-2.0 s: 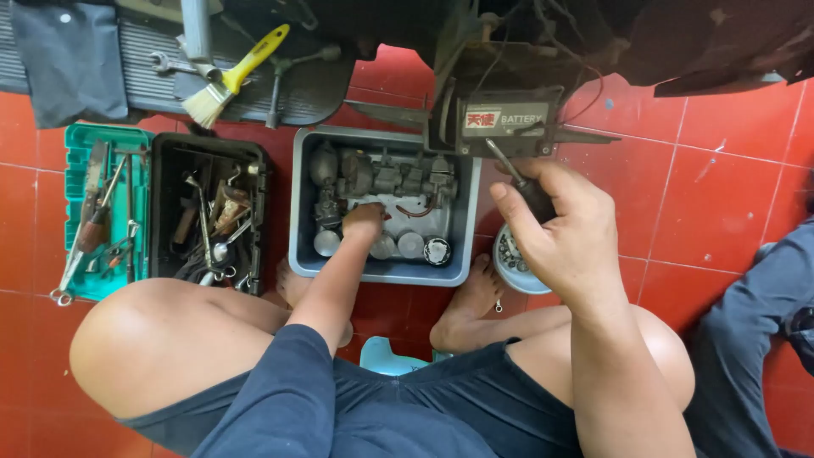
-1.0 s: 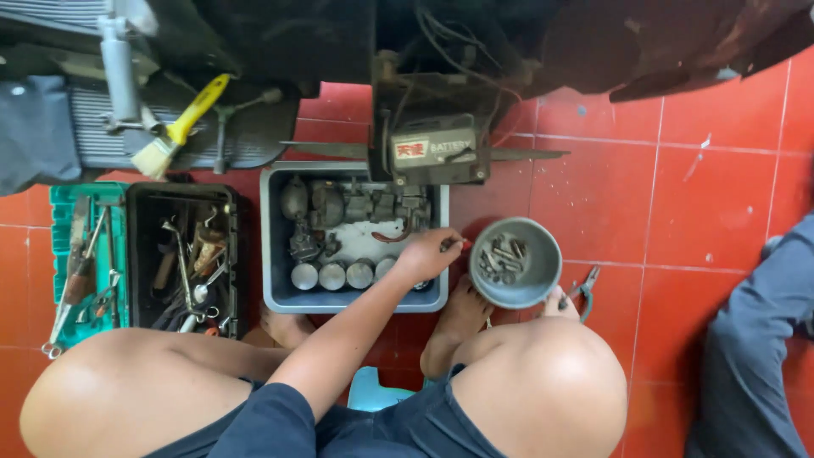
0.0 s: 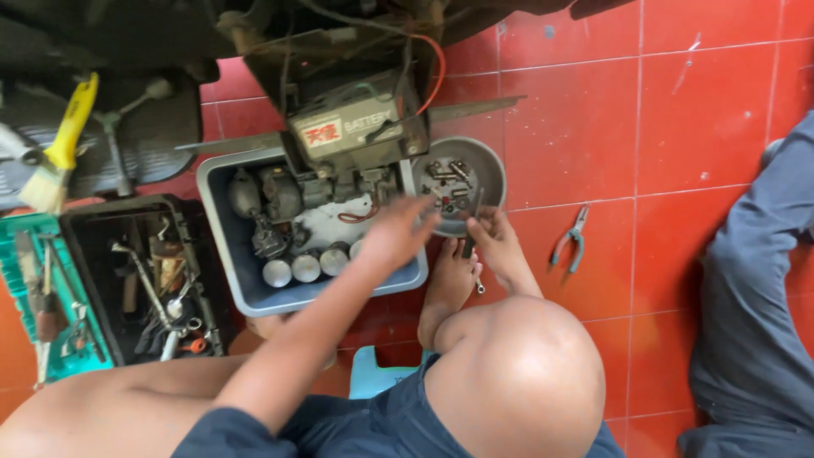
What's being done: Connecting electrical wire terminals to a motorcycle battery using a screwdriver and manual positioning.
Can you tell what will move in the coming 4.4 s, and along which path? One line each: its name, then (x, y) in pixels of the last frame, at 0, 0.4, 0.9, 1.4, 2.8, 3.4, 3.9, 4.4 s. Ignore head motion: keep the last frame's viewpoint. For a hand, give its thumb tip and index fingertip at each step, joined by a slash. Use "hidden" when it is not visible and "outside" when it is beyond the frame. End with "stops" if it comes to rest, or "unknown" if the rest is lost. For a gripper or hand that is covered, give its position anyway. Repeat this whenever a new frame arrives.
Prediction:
black-handled screwdriver: (472, 229) (427, 227) (410, 220) (416, 221) (412, 215) (425, 226) (435, 212) (436, 211)
small silver combination wrench: (480, 280) (477, 269) (474, 256) (515, 237) (425, 225) (437, 226) (510, 225) (514, 212)
left hand: (436, 220)/(431, 198) (427, 247)/(426, 215) (413, 242)/(414, 219) (419, 244)/(418, 221) (425, 221)/(429, 211) (441, 228)/(439, 213) (448, 219)/(433, 205) (455, 215)/(438, 206)
right hand: (470, 221)/(471, 207) (481, 236)/(481, 225) (487, 252)/(491, 249) (514, 246)/(516, 240) (433, 235)/(428, 220) (443, 239)/(443, 213) (502, 231)/(500, 221) (505, 214)/(515, 208)

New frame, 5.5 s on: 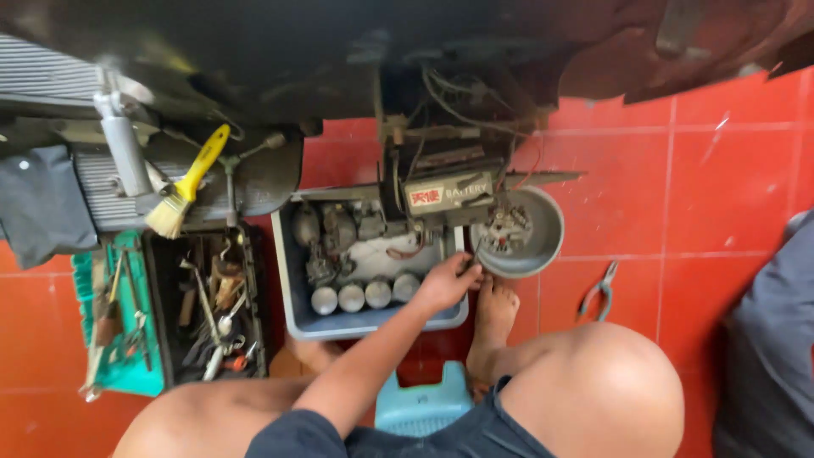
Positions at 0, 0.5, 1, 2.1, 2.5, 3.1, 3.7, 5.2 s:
black-handled screwdriver: (468, 263) (475, 264) (485, 268) (501, 227) (521, 232) (496, 223) (547, 198) (463, 255)
motorcycle battery: (450, 193) (450, 193) (450, 193) (447, 198) (448, 197) (443, 215) stops
left hand: (485, 269)/(476, 264) (493, 275)/(485, 254) (503, 290)/(491, 269) (412, 227)/(400, 165) (420, 235)/(406, 164) (421, 231)/(406, 188) (400, 245)/(381, 200) (410, 231)/(403, 163)
right hand: (567, 266)/(565, 257) (642, 326)/(634, 328) (482, 321)/(491, 276) (488, 252)/(498, 235) (496, 262)/(505, 233) (467, 241)/(468, 222) (530, 223)/(526, 200) (448, 270)/(454, 243)

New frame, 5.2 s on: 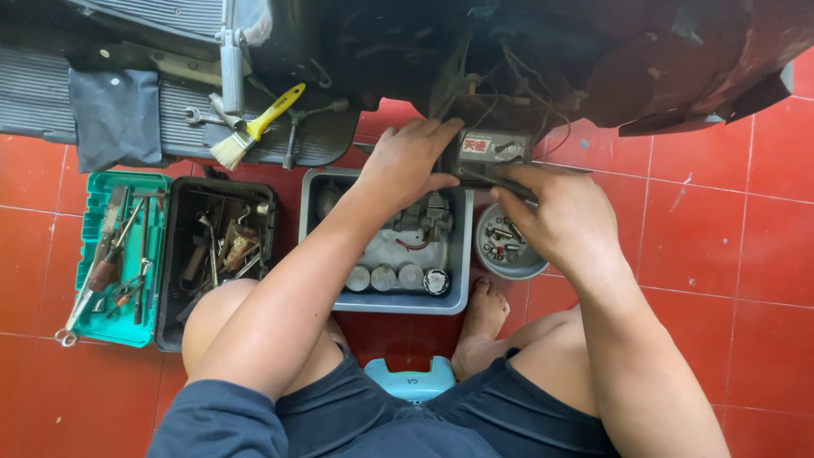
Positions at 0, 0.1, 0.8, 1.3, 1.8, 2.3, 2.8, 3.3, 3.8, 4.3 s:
black-handled screwdriver: (509, 184) (506, 186) (478, 171) (477, 174) (489, 176) (477, 179) (481, 179) (472, 185) (465, 178) (474, 186)
motorcycle battery: (492, 154) (490, 154) (471, 156) (467, 158) (474, 156) (475, 156) stops
thin black battery wire: (485, 112) (485, 112) (485, 112) (480, 118) (476, 124) (474, 127) (473, 128) (476, 129) (488, 121) (492, 122)
left hand: (452, 182)/(457, 123) (453, 181)/(458, 122) (444, 184)/(458, 119) (443, 157)/(451, 142) (449, 153)/(449, 154) (447, 154)/(448, 166) (442, 153)/(444, 167) (445, 156)/(447, 166) (449, 183)/(467, 128) (445, 184)/(461, 148)
right hand: (496, 194)/(500, 177) (498, 196)/(500, 179) (481, 182)/(493, 162) (484, 184)/(492, 170) (478, 188)/(511, 174) (476, 191)/(505, 173) (488, 170)/(528, 176) (476, 188)/(512, 194) (467, 174)/(492, 202) (481, 192)/(514, 179)

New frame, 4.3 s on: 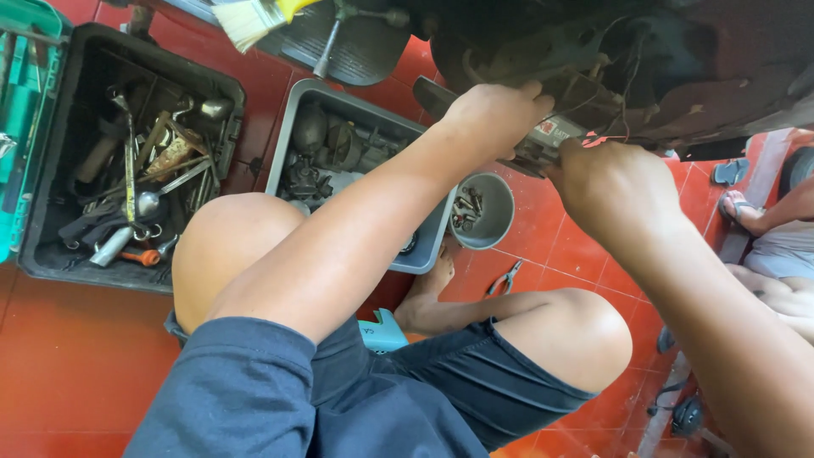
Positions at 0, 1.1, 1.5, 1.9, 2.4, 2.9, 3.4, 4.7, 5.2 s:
black-handled screwdriver: (542, 164) (545, 155) (559, 151) (560, 153) (568, 154) (580, 155) (597, 154) (626, 141) (635, 140)
thin black battery wire: (579, 104) (574, 101) (574, 101) (572, 98) (571, 96) (573, 96) (578, 93) (606, 91) (608, 92)
left hand: (497, 151)/(530, 119) (502, 134)/(525, 122) (529, 134)/(518, 134) (515, 142)/(514, 141) (522, 139)/(516, 141) (521, 140)/(514, 143) (527, 138)/(515, 143) (534, 135)/(527, 139) (533, 133)/(527, 140)
right hand: (552, 173)/(583, 168) (557, 162)/(579, 151) (575, 158)/(595, 150) (575, 157)/(599, 164) (586, 170)/(579, 157) (571, 171)/(597, 154) (595, 162)/(598, 140) (644, 152)/(669, 115) (659, 146)/(657, 119)

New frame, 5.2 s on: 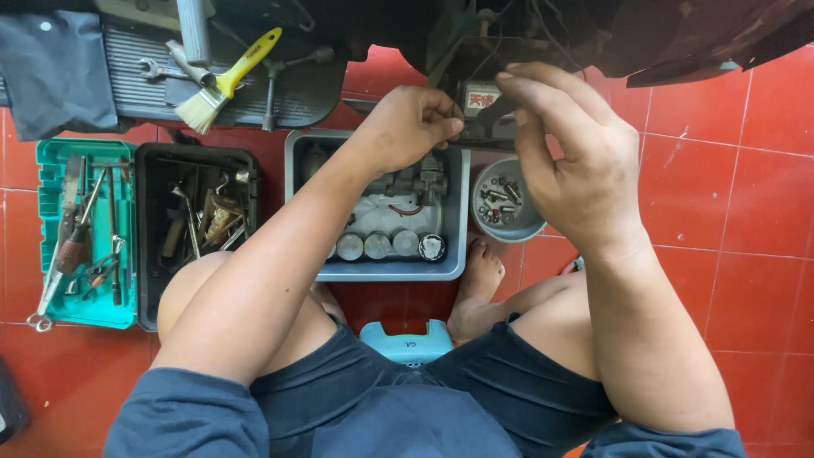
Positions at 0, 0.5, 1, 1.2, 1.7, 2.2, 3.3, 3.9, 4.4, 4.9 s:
black-handled screwdriver: (496, 111) (488, 121) (498, 115) (496, 123) (497, 121) (497, 121) (506, 120) (500, 120) (501, 120) (531, 105)
left hand: (459, 124)/(457, 132) (459, 124)/(457, 133) (459, 125)/(456, 133) (460, 125)/(459, 132) (459, 124)/(456, 135) (460, 124)/(458, 135) (460, 125)/(458, 136) (461, 125)/(457, 134) (466, 120)/(459, 136) (472, 113)/(465, 126)
right hand: (534, 107)/(504, 83) (529, 115)/(517, 91) (533, 119)/(523, 76) (498, 112)/(519, 106) (482, 132)/(513, 104) (507, 120)/(532, 99) (535, 127)/(537, 87) (535, 132)/(524, 101) (535, 123)/(522, 102) (590, 92)/(600, 54)

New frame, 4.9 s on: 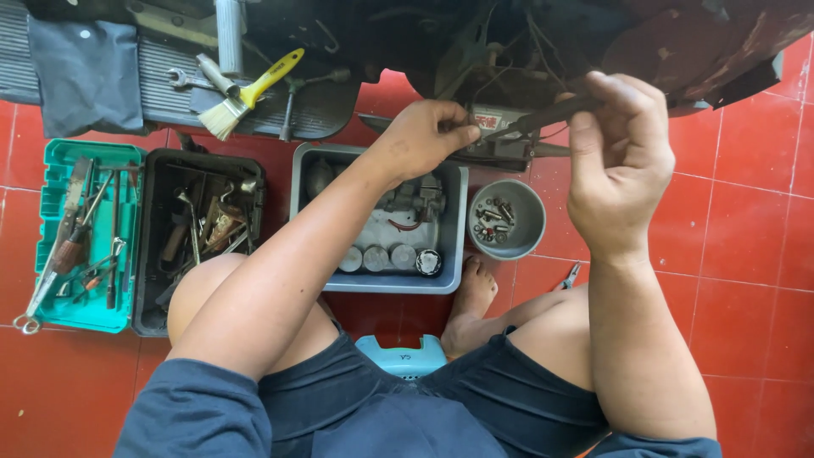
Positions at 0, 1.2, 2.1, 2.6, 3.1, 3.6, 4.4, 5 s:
black-handled screwdriver: (534, 121) (512, 166) (582, 150) (583, 150) (577, 152) (564, 163) (494, 158) (475, 150)
thin black battery wire: (487, 89) (474, 92) (477, 89) (474, 91) (482, 93) (471, 83) stops
left hand: (477, 130)/(471, 142) (438, 136)/(436, 135) (438, 114)/(438, 115) (442, 127)/(434, 115) (453, 122)/(450, 125) (450, 129)/(451, 133) (463, 131)/(469, 120) (453, 153)/(460, 137)
right hand: (586, 112)/(594, 80) (487, 174)/(489, 147) (584, 147)/(588, 145) (568, 153)/(575, 148) (551, 154)/(560, 147) (536, 168)/(540, 151) (469, 151)/(473, 145) (455, 151)/(456, 145)

